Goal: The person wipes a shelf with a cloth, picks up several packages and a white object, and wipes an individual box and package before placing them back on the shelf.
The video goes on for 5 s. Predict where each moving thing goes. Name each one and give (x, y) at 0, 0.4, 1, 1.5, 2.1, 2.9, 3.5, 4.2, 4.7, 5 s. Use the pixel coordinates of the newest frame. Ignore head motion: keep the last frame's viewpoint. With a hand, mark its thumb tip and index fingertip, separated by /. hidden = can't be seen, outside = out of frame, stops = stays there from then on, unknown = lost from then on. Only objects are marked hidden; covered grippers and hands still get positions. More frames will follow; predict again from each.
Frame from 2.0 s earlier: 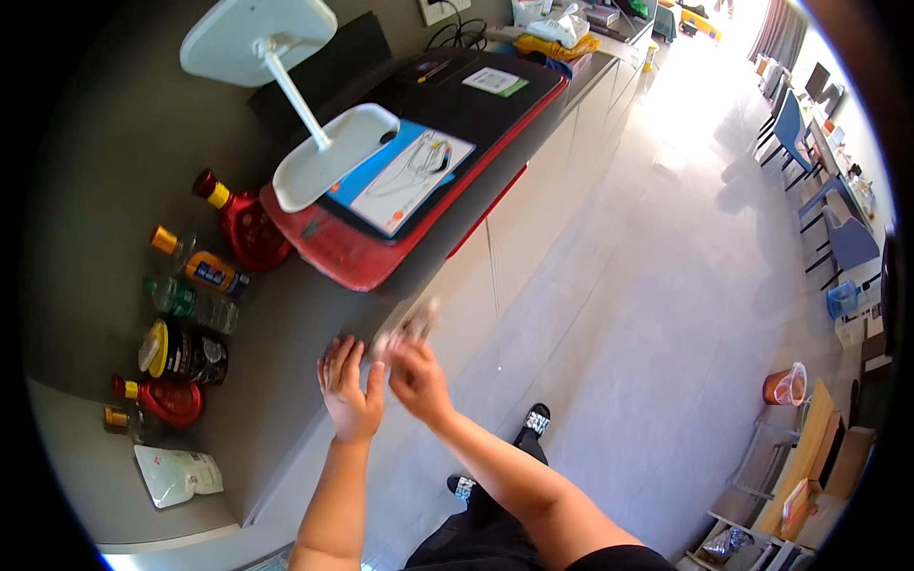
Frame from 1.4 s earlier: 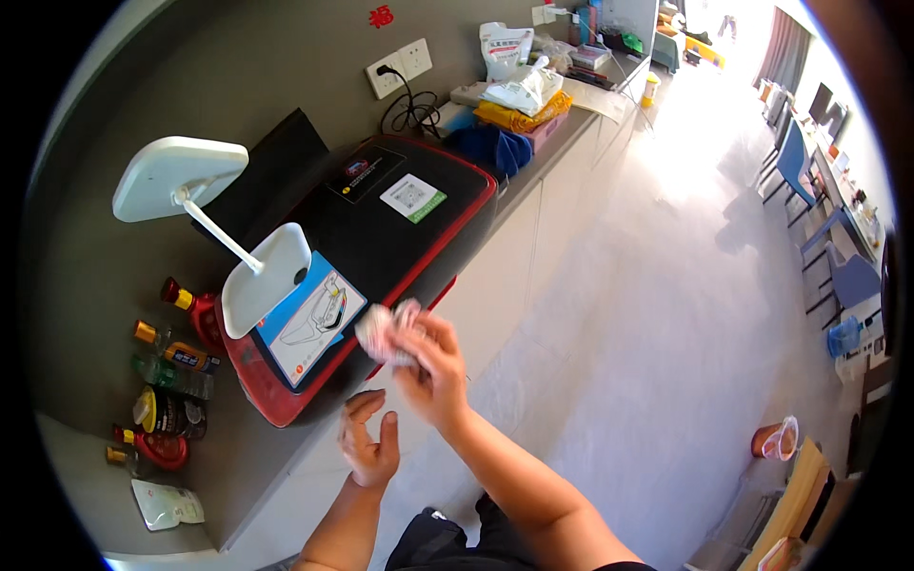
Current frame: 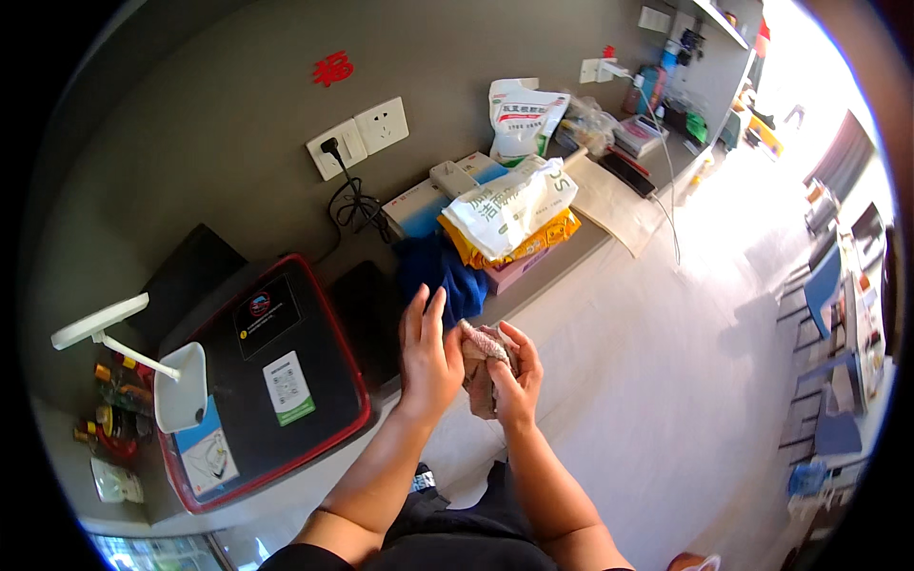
pink cleaning rag: (484, 364) (492, 338) (409, 443) (464, 346) (447, 324) (455, 312) (336, 268) (322, 282) (353, 255) (340, 265)
blue cloth: (440, 276) (456, 282) (255, 394) (242, 404) stops
left hand: (453, 331)/(441, 293) (443, 315)/(441, 281) (219, 429)/(199, 399) (362, 447)/(345, 433) (470, 381)/(456, 360) (469, 379)/(459, 360) (434, 348)/(420, 324) (401, 312)/(354, 297) (396, 301)/(353, 281) (389, 299)/(351, 276)
right hand: (497, 366)/(505, 326) (507, 334)/(497, 294) (437, 433)/(399, 391) (479, 326)/(479, 294) (442, 331)/(417, 316) (464, 326)/(438, 311) (352, 273)/(339, 263) (330, 299)/(316, 297) (347, 251)/(345, 247) (348, 274)/(350, 271)

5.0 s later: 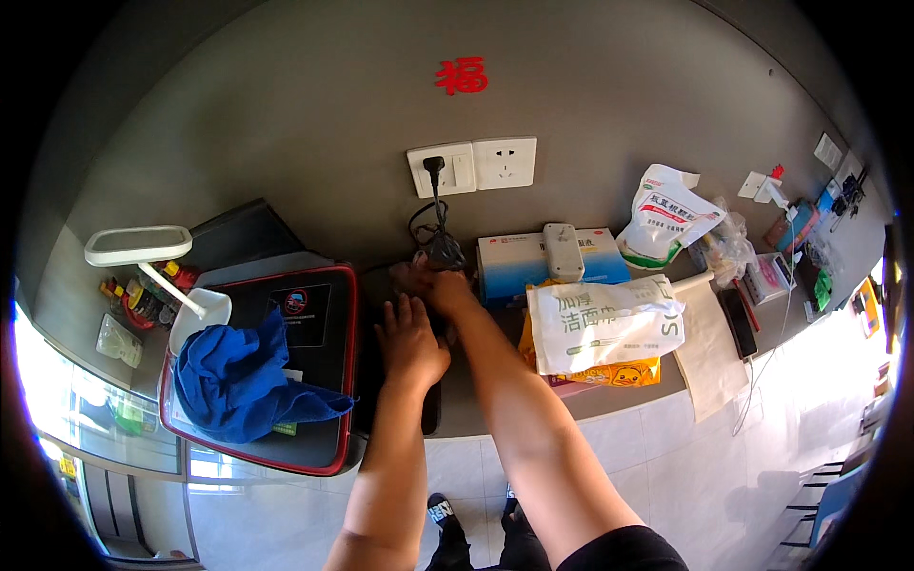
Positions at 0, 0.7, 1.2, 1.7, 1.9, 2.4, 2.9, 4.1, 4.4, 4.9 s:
pink cleaning rag: (411, 276) (440, 301) (461, 356) (475, 390) (483, 396) (488, 409) (488, 409) (488, 409) (488, 409) (487, 399)
black and red printer: (267, 368) (267, 368) (267, 368) (267, 368) (267, 368) (267, 368) (256, 371) (253, 344) (255, 342) (260, 335)
left hand: (437, 342)/(411, 299) (433, 336)/(417, 297) (429, 330)/(416, 296) (438, 449)/(435, 429) (384, 481)/(375, 466) (238, 444)/(225, 448) (245, 420)/(219, 429) (249, 389)/(223, 411) (247, 388)/(222, 408) (238, 406)/(229, 419)
right hand: (416, 286)/(421, 283) (432, 314)/(442, 290) (459, 383)/(451, 352) (454, 415)/(450, 388) (464, 418)/(461, 385) (317, 465)/(368, 408) (316, 460)/(369, 396) (323, 420)/(368, 345) (319, 418)/(367, 348) (462, 411)/(465, 382)

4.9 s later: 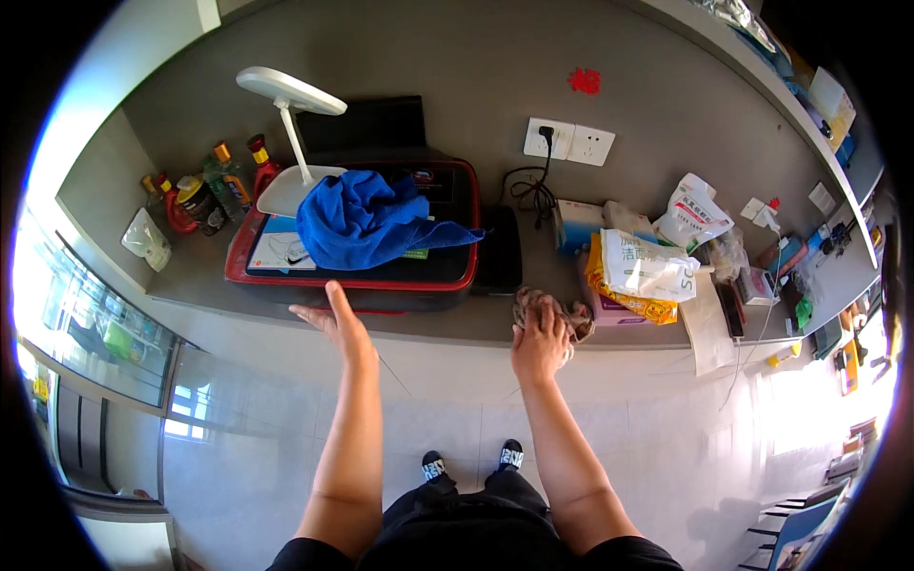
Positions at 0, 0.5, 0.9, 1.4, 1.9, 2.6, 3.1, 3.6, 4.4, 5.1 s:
pink cleaning rag: (551, 315) (457, 324) (514, 324) (573, 336) (536, 292) (528, 315) stops
white face towel pack: (647, 267) (647, 267) (647, 267) (647, 267) (647, 267) (639, 249) (628, 278) (637, 322) (654, 288) (690, 315)
yellow wipes pack: (633, 301) (633, 301) (633, 301) (633, 301) (633, 301) (633, 301) (625, 307) (636, 339) (654, 320) (692, 348)
left hand: (333, 282)/(294, 308) (384, 332)/(368, 323) (418, 348)/(398, 330) (489, 364)/(486, 335) (546, 288)/(531, 267) (585, 242)/(577, 245) (589, 250)/(575, 265) (613, 330)/(601, 316) (645, 274)/(631, 269) (675, 279)/(660, 266)
right hand: (523, 329)/(532, 303) (436, 347)/(428, 332) (475, 355)/(480, 343) (575, 356)/(590, 340) (549, 314)/(556, 291) (684, 265)/(681, 262) (669, 302)/(658, 309) (680, 333)/(668, 327) (696, 308)/(686, 297) (718, 345)/(733, 351)

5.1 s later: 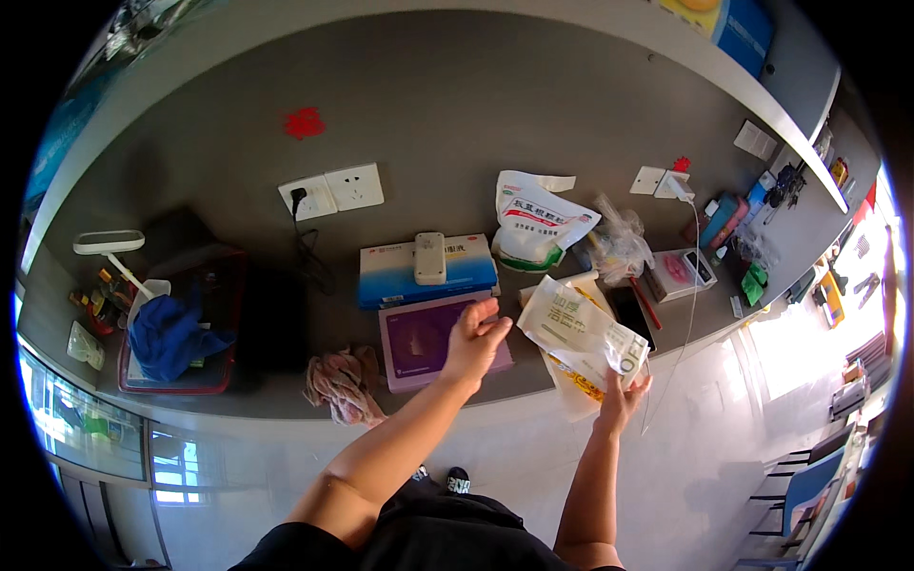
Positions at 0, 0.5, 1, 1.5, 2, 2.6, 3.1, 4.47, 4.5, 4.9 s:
white plug adapter: (430, 258) (430, 258) (431, 253) (433, 305) (470, 314) (787, 153) (836, 110) (442, 338) (442, 338) (430, 360)
left hand: (506, 317)/(493, 300) (417, 308)/(403, 293) (418, 328)/(399, 307) (401, 304)/(403, 296) (423, 320)/(419, 289) (685, 144)/outside (737, 203)/(784, 140) (430, 364)/(409, 330) (431, 364)/(410, 331) (390, 351)/(366, 311)
right hand: (615, 370)/(643, 370) (473, 315)/(481, 289) (419, 278)/(454, 245) (474, 297)/(439, 303) (527, 311)/(494, 304) (799, 345)/(798, 149) (840, 150)/(858, 135) (471, 349)/(464, 317) (471, 349)/(464, 317) (416, 342)/(389, 313)

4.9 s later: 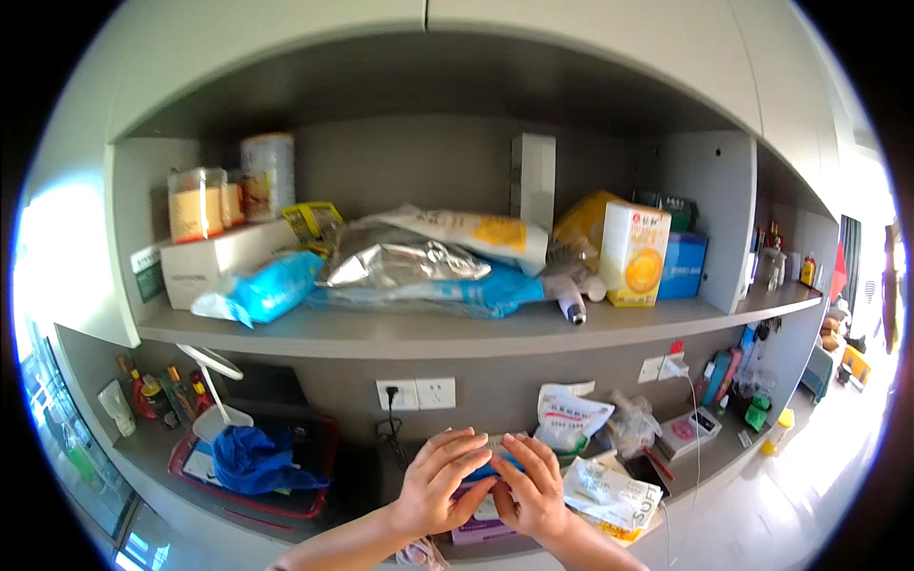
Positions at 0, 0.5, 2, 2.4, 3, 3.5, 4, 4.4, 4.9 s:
silver and white foil pouches: (421, 251) (429, 238) (472, 270) (477, 279) (509, 502) (299, 441) (295, 440) (283, 443) (283, 443)
blue wet wipes pack: (266, 290) (266, 290) (266, 290) (266, 290) (266, 290) (266, 290) (266, 290) (266, 290) (285, 276)
clear bag of blue masks: (457, 291) (457, 291) (457, 291) (457, 291) (457, 291) (457, 291) (457, 291) (457, 291) (416, 266)
left hand: (492, 477)/(488, 452) (397, 272)/(386, 232) (427, 327)/(429, 311) (432, 385)/(448, 384) outside/(457, 562) (269, 469)/(273, 444) (261, 459)/(253, 424) (249, 337)/(219, 286) (268, 289)/(263, 268)
right hand: (500, 478)/(492, 458) (490, 243)/(468, 193) (574, 234)/(549, 239) (543, 246)/(547, 252) (553, 520)/(548, 508) (320, 416)/(327, 429) (313, 448)/(329, 441) (272, 369)/(264, 348) (450, 272)/(443, 255)

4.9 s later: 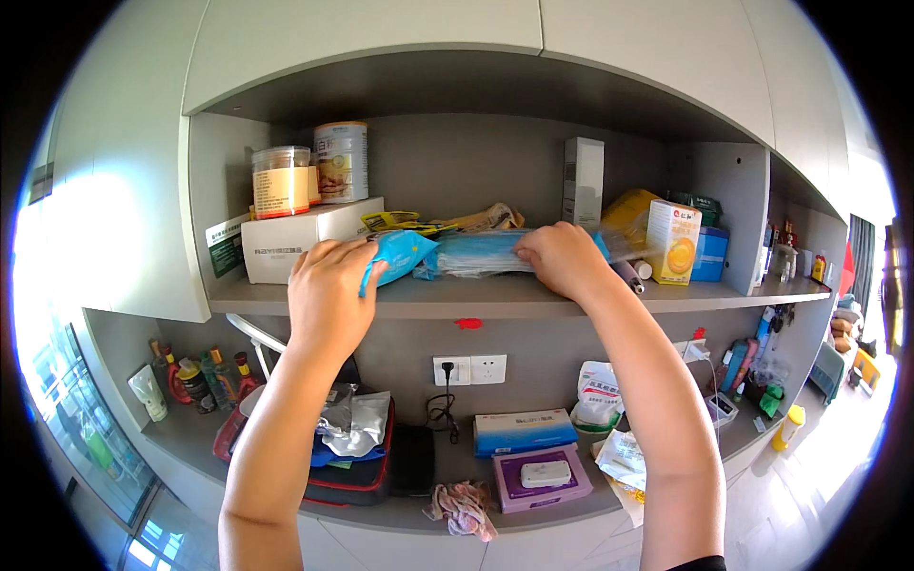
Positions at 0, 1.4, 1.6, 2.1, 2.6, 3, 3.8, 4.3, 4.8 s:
blue wet wipes pack: (393, 256) (337, 483) (268, 419) (304, 410) stops
clear bag of blue masks: (500, 253) (517, 443) (448, 453) (392, 455) (435, 501) (441, 531) (427, 526) (435, 510) (424, 524)
left hand: (377, 266)/(371, 247) (294, 488)/(297, 477) (251, 434)/(245, 421) (368, 453)/(364, 437) (406, 471)/(414, 473) (397, 501)/(406, 496) (377, 498)/(390, 472) (423, 515)/(423, 496) (387, 530)/(405, 502)
right hand: (529, 259)/(520, 244) (470, 499)/(505, 468) (419, 502)/(444, 477) (401, 519)/(402, 480) (456, 481)/(456, 461) (484, 505)/(466, 500) (459, 522)/(453, 503) (463, 487)/(461, 475) (442, 514)/(432, 492)

